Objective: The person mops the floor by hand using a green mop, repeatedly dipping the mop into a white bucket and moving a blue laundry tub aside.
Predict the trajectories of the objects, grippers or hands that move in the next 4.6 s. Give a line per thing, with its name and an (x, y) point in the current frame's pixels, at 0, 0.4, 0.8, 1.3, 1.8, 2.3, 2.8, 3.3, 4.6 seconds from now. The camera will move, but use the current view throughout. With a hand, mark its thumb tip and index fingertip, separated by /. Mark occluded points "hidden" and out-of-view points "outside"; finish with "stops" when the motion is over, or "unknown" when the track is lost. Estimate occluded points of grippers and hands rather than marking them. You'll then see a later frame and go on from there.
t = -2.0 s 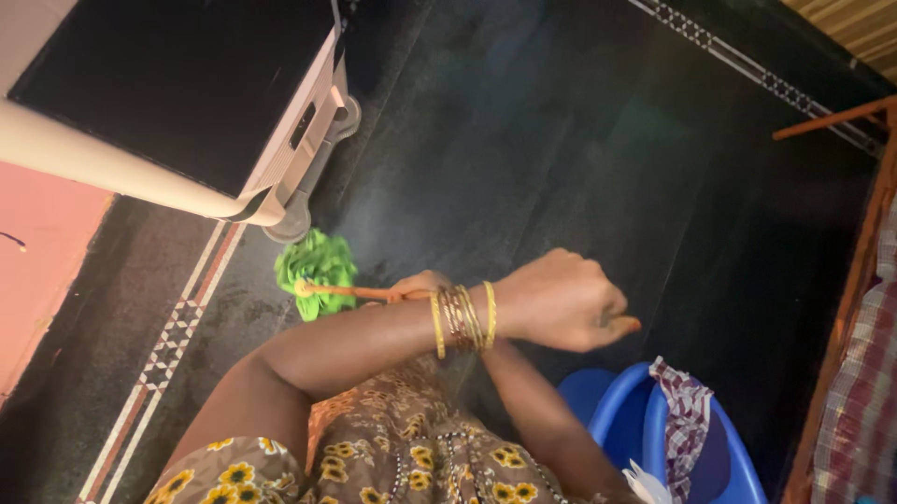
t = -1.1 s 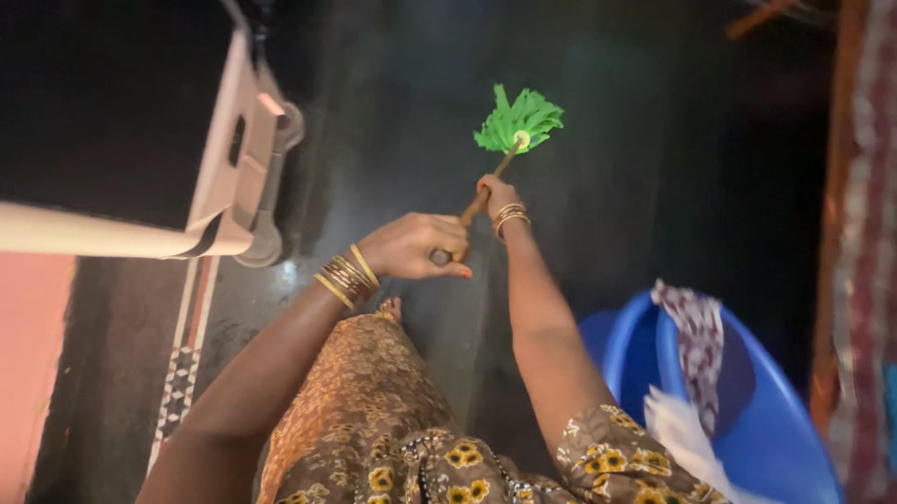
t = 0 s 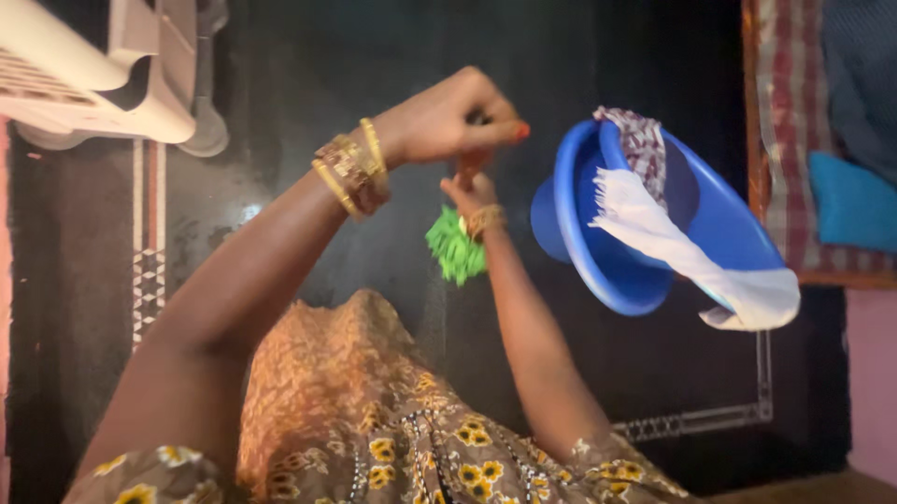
green mop with wooden handle: (461, 224) (410, 115) (313, 276) (263, 308) (366, 103) (400, 248) (460, 470) (450, 425) (359, 386)
left hand: (520, 139)/(479, 166) (480, 165)/(462, 180) (432, 185)/(406, 198) (385, 174)/(359, 203) (409, 181)/(403, 171) (434, 245)/(426, 245) (532, 447)/(508, 445) (500, 434)/(471, 439) (582, 391)/(522, 375)
right hand: (444, 183)/(456, 187) (448, 129)/(430, 135) (346, 193)/(347, 201) (306, 230)/(313, 230) (390, 127)/(392, 123) (403, 202)/(420, 198) (461, 383)/(475, 396) (446, 340)/(449, 332) (417, 274)/(416, 269)

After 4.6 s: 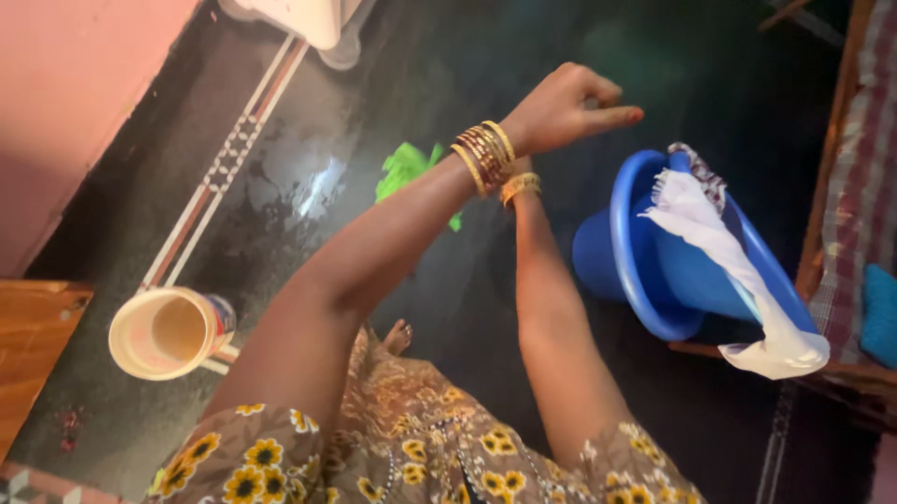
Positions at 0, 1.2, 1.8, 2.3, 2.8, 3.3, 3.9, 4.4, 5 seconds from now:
green mop with wooden handle: (413, 175) (307, 317) (434, 184) (427, 303) (340, 308) (298, 160) outside outside outside
left hand: (632, 118)/(580, 121) (424, 217)/(367, 233) (494, 250)/(468, 235) (437, 221)/(392, 235) (274, 235)/(236, 254) (172, 199)/(168, 215) (77, 7)/(65, 11) (16, 9)/(14, 12) outside
right hand: (486, 147)/(485, 147) (339, 256)/(341, 254) (477, 185)/(472, 184) (425, 278)/(433, 287) (362, 281)/(371, 288) (296, 178)/(306, 180) (156, 62)/(161, 54) (179, 37)/(187, 41) (88, 37)/(94, 41)

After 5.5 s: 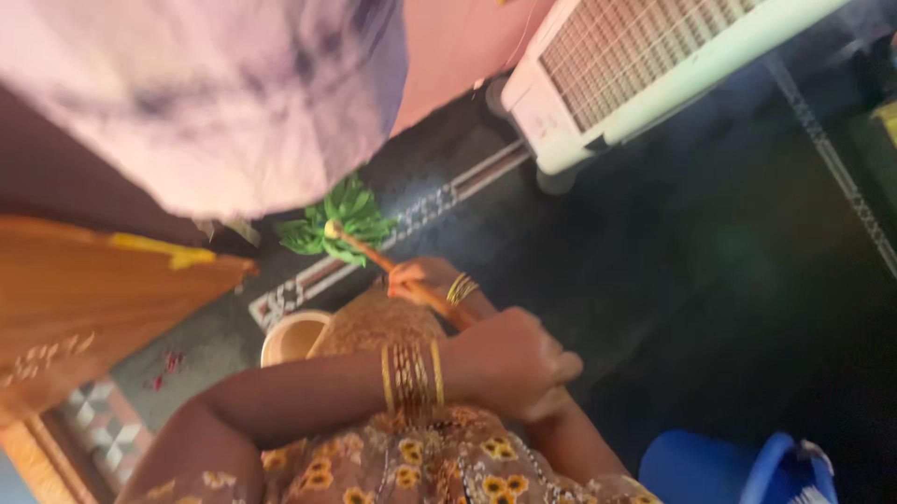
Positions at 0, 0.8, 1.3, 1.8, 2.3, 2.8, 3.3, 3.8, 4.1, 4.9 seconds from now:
green mop with wooden handle: (367, 252) (500, 297) (446, 284) (306, 350) (393, 481) (348, 398) (309, 391) outside outside outside
left hand: (557, 402)/(546, 377) (467, 409)/(465, 407) (427, 399)/(421, 397) outside outside outside outside outside outside outside
right hand: (390, 296)/(396, 291) (465, 301)/(475, 303) (407, 276)/(417, 276) (310, 342)/(326, 337) (376, 428)/(381, 430) (331, 359)/(338, 356) (303, 362)/(303, 358) (371, 469)/(381, 469) (342, 422)/(350, 432) (245, 450)/(258, 440)

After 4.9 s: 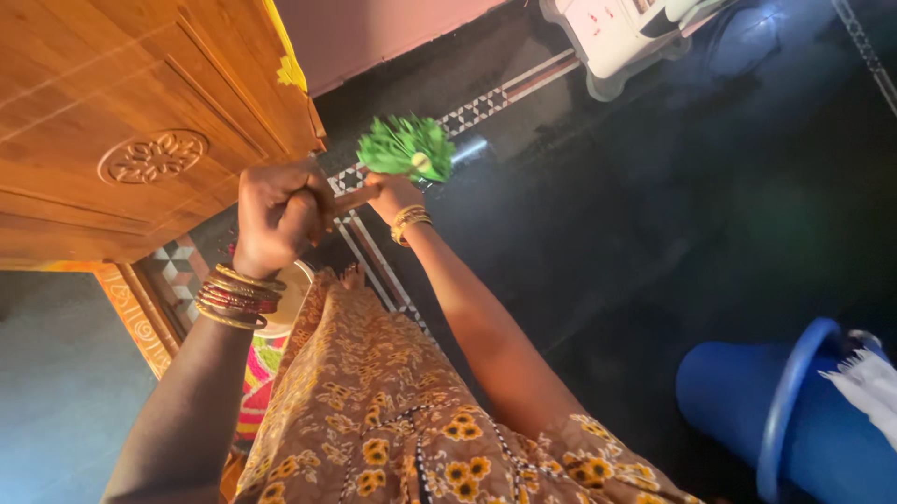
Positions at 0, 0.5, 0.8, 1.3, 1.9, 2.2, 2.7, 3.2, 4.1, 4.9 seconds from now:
green mop with wooden handle: (399, 171) (478, 306) (426, 270) (261, 158) (315, 315) (286, 291) (259, 270) (449, 425) (343, 300) (518, 459)
left hand: (301, 197)/(320, 216) (350, 232)/(361, 252) (283, 219)/(293, 245) (221, 264)/(225, 257) (95, 236)/(106, 259) (41, 227)/(54, 255) (177, 403)/(177, 406) (357, 430)/(355, 455) (233, 398)/(255, 412) (454, 477)/(460, 462)
right hand: (361, 192)/(369, 191) (414, 274)/(419, 279) (366, 237)/(379, 240) (272, 197)/(282, 192) (297, 275)/(309, 281) (284, 244)/(291, 245) (302, 273)/(299, 264) (415, 362)/(421, 376) (326, 252)/(325, 258) (487, 400)/(481, 400)

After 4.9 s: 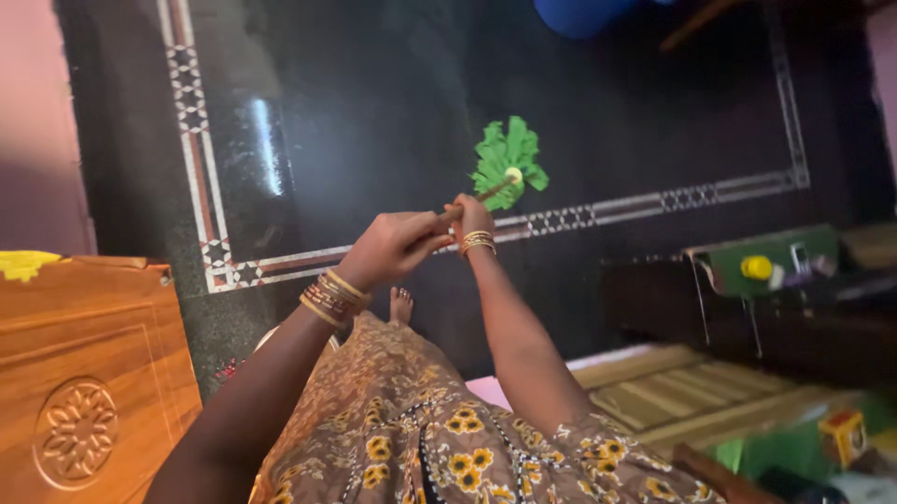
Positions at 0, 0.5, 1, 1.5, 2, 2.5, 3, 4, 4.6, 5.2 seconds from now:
green mop with wooden handle: (493, 190) (473, 336) (434, 315) (562, 258) (547, 383) (452, 395) (567, 283) (551, 412) (624, 386) (626, 372)
left hand: (447, 245)/(439, 235) (388, 324)/(380, 323) (437, 468)/(421, 431) (507, 345)/(513, 336) (481, 378)/(471, 373) outside/(393, 470) (493, 372)/(505, 367) (587, 362)/(532, 378) (553, 426)/(555, 420) (540, 421)/(534, 419)
right hand: (453, 202)/(451, 208) (424, 292)/(429, 297) (402, 283)/(393, 282) (513, 263)/(523, 253) (491, 319)/(493, 333) (411, 310)/(413, 304) (529, 266)/(516, 274) (504, 331)/(508, 341) (559, 360)/(559, 365) (557, 362)/(559, 364)

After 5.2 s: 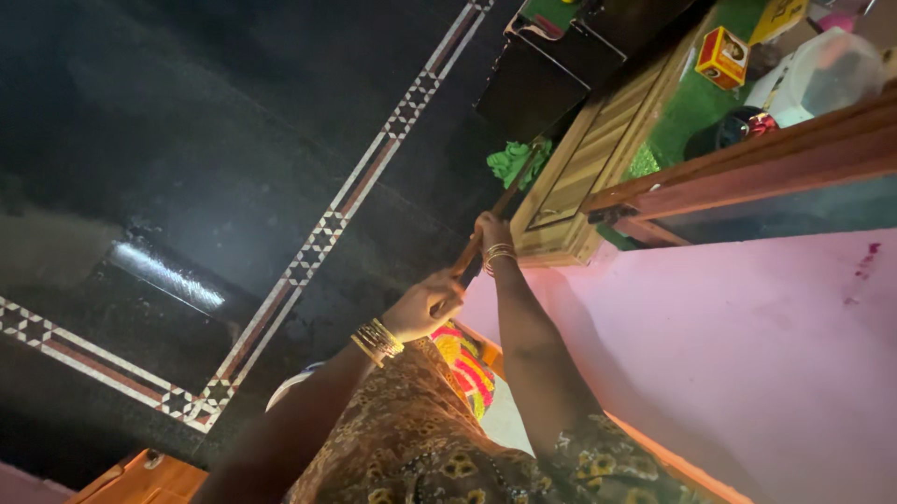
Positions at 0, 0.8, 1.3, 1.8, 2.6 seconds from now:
green mop with wooden handle: (513, 186) (419, 145) (323, 149) (183, 411) (414, 223)
left hand: (458, 299)/(455, 301) (386, 280)/(373, 285) (342, 306)/(357, 290) (238, 435)/(228, 400) (385, 345)/(382, 336)
right hand: (475, 228)/(477, 229) (392, 184)/(391, 186) (325, 222)/(330, 213) (263, 340)/(270, 319) (389, 242)/(392, 239)

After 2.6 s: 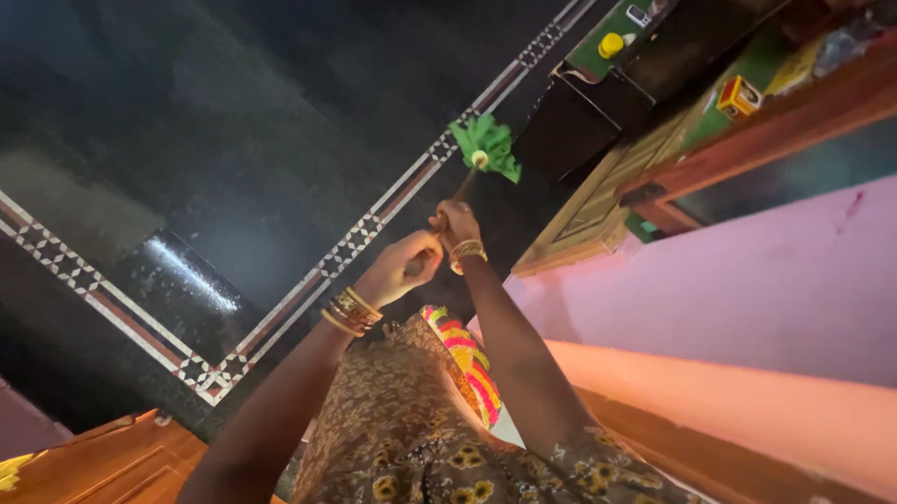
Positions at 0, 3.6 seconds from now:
green mop with wooden handle: (468, 182) (289, 318)
left hand: (438, 265)/(437, 255) (50, 168)/(57, 185)
right hand: (436, 211)/(439, 210) (426, 388)/(434, 382)

